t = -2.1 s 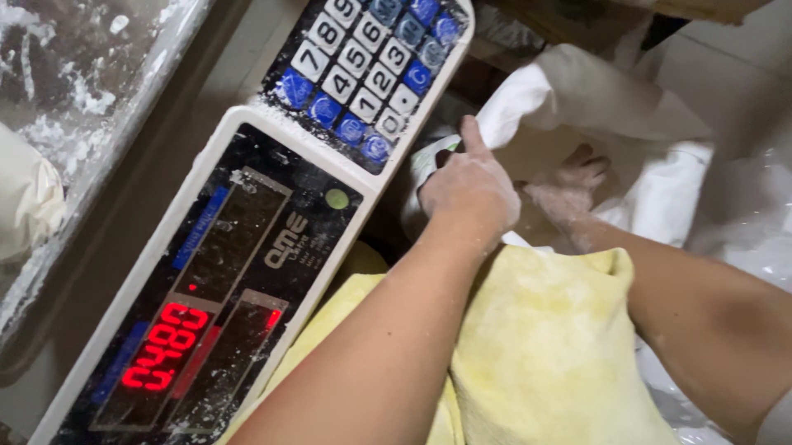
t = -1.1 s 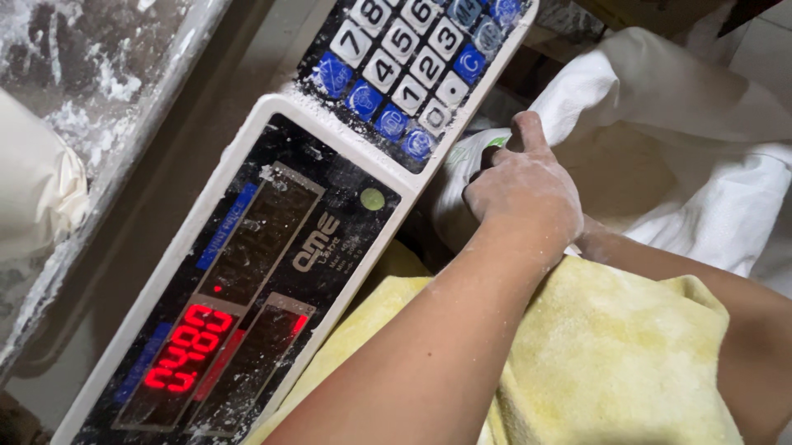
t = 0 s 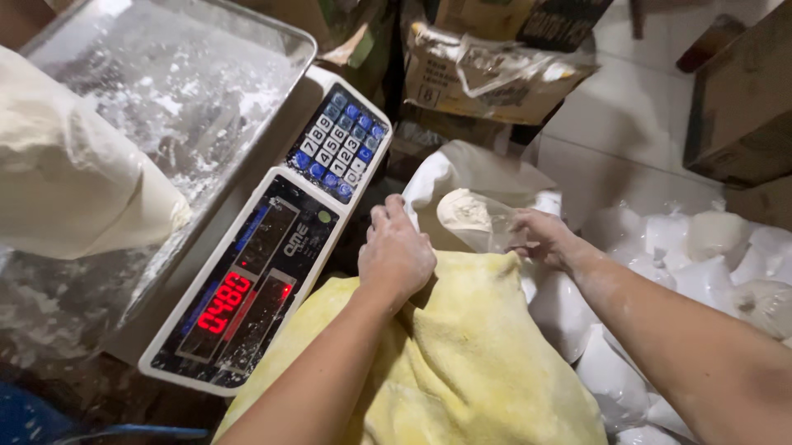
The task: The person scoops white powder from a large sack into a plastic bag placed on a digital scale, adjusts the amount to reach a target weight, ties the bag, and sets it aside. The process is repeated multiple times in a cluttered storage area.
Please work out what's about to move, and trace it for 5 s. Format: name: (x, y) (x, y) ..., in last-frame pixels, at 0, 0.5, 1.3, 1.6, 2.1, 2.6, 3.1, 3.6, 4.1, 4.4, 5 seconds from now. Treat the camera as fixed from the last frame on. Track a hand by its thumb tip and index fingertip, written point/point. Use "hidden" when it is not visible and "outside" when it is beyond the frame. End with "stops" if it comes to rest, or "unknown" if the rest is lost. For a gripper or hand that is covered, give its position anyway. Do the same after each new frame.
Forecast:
clear plastic bag of white powder: (68, 173) (68, 173) (68, 173) (68, 173) outside outside outside outside outside outside outside
translucent plastic scoop: (476, 220) (511, 213) outside outside outside outside outside outside outside outside outside
left hand: (426, 239)/(396, 201) (448, 263)/(414, 209) (336, 252)/(227, 197) (115, 182)/outside (92, 204)/outside (56, 233)/outside outside unknown
right hand: (512, 229)/(505, 213) (548, 225)/(542, 217) outside outside outside outside outside outside outside outside outside

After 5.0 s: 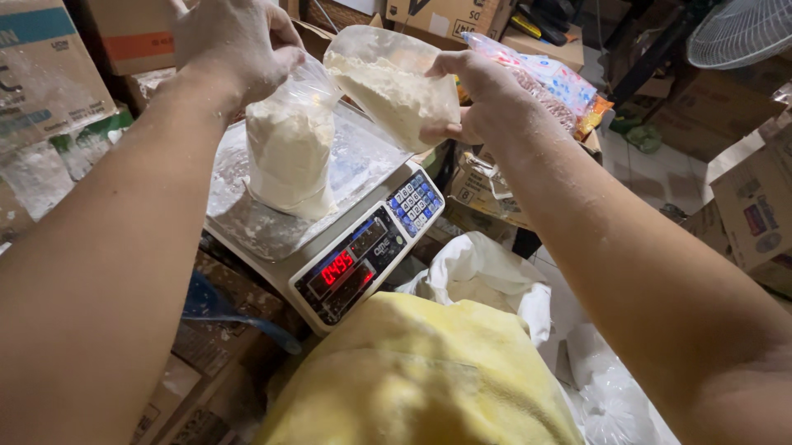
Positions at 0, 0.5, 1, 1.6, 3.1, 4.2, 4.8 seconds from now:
translucent plastic scoop: (394, 87) (404, 94) (399, 95) (366, 220) outside outside outside
left hand: (311, 53)/(303, 48) (303, 61)/(302, 48) (273, 13)/(270, 1) (324, 159)/(312, 178) outside (271, 41)/(255, 84) outside/(248, 0)
right hand: (431, 70)/(456, 75) (444, 79)/(466, 81) (440, 83)/(454, 89) (417, 189)/(400, 203) (180, 249)/(174, 251) (338, 90)/(351, 97) (349, 45)/(348, 41)

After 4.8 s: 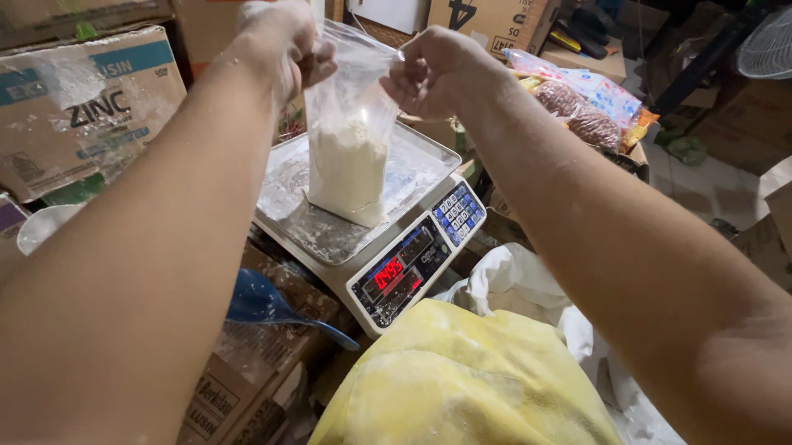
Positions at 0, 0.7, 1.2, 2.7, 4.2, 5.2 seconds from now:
clear plastic bag of white powder: (350, 146) (336, 154) (341, 164) (339, 192) (352, 233) (458, 317)
left hand: (302, 17)/(313, 26) (270, 7)/(276, 26) (340, 35)/(341, 38) (396, 43)/(392, 70) (401, 147)/(393, 164) (519, 206)/(527, 207)

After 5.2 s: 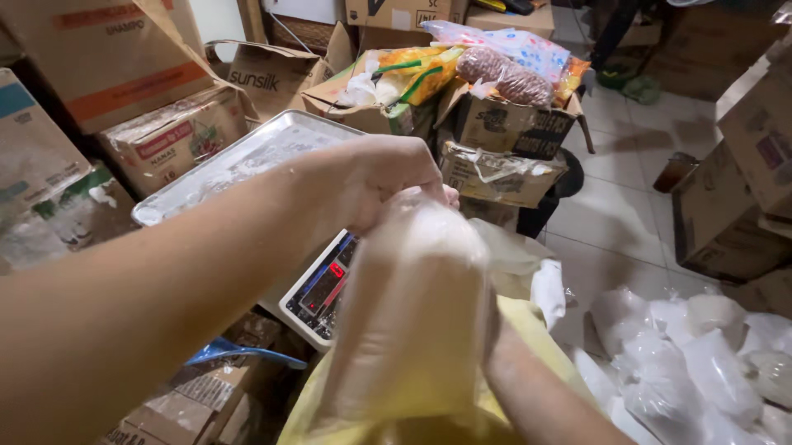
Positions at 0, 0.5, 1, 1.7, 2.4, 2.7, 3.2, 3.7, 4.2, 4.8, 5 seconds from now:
clear plastic bag of white powder: (408, 315) (445, 193) (401, 289) (387, 338) (377, 338) (378, 329) (383, 332) (383, 337) (383, 344) (384, 357) (386, 346)
left hand: (442, 191)/(453, 191) (422, 189)/(428, 188) (417, 227)/(427, 222) (383, 262)/(389, 259) (362, 251)/(345, 231) (369, 256)/(349, 242) (386, 281)/(380, 273) (380, 290)/(382, 282) (383, 281)/(384, 291) (394, 287)/(391, 288) (377, 285)/(383, 250)
right hand: (476, 218)/(467, 200) (421, 200)/(414, 221) (441, 221)/(439, 248) (403, 254)/(393, 262) (378, 262)/(382, 260) (389, 269)/(377, 264) (399, 275)/(406, 260) (398, 287)/(390, 269) (398, 311)/(395, 289) (402, 298)/(391, 300) (388, 276)/(391, 296)

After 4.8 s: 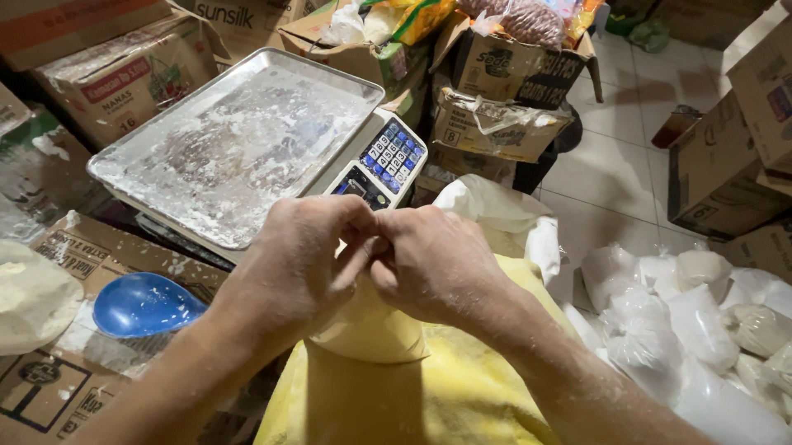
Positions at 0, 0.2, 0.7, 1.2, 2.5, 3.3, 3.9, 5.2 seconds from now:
clear plastic bag of white powder: (368, 321) (370, 310) (366, 309) (377, 304) (391, 322) (396, 322) (381, 266) (712, 398)
left hand: (376, 245)/(373, 246) (357, 244)/(362, 204) (369, 232)/(376, 250) (372, 234)/(395, 246) (377, 231)/(385, 230) (405, 205)/(413, 230) (327, 252)/(342, 246) (680, 407)/(662, 352)
right hand: (385, 257)/(373, 259) (369, 233)/(373, 255) (370, 217)/(378, 247) (385, 213)/(387, 241) (363, 259)/(374, 215) (363, 242)/(377, 223) (378, 318)/(392, 240) (694, 397)/(662, 373)

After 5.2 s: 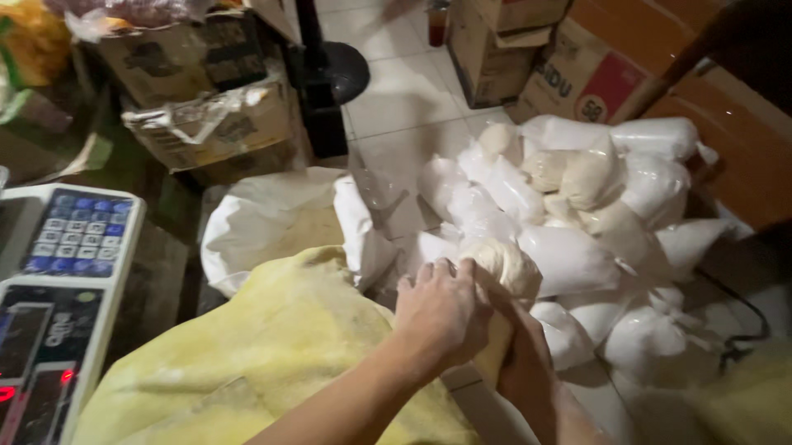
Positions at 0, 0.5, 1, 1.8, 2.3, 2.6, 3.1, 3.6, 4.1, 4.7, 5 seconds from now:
clear plastic bag of white powder: (501, 290) (628, 177) (618, 185) (618, 185) (618, 185) (618, 185) (618, 185) (618, 185) hidden hidden hidden
left hand: (485, 313)/(460, 270) (542, 321)/(516, 276) (535, 322)/(506, 279) (497, 320)/(474, 289) (429, 302)/(430, 286) (368, 310)/(372, 290) (227, 389)/(236, 358) outside outside outside outside
right hand: (501, 289)/(479, 280) (660, 191)/(647, 188) (610, 229)/(596, 226) (582, 226)/(576, 227) (544, 254)/(541, 258) (510, 260)/(508, 266) (439, 223)/(436, 212) (225, 301)/(225, 280) outside outside outside

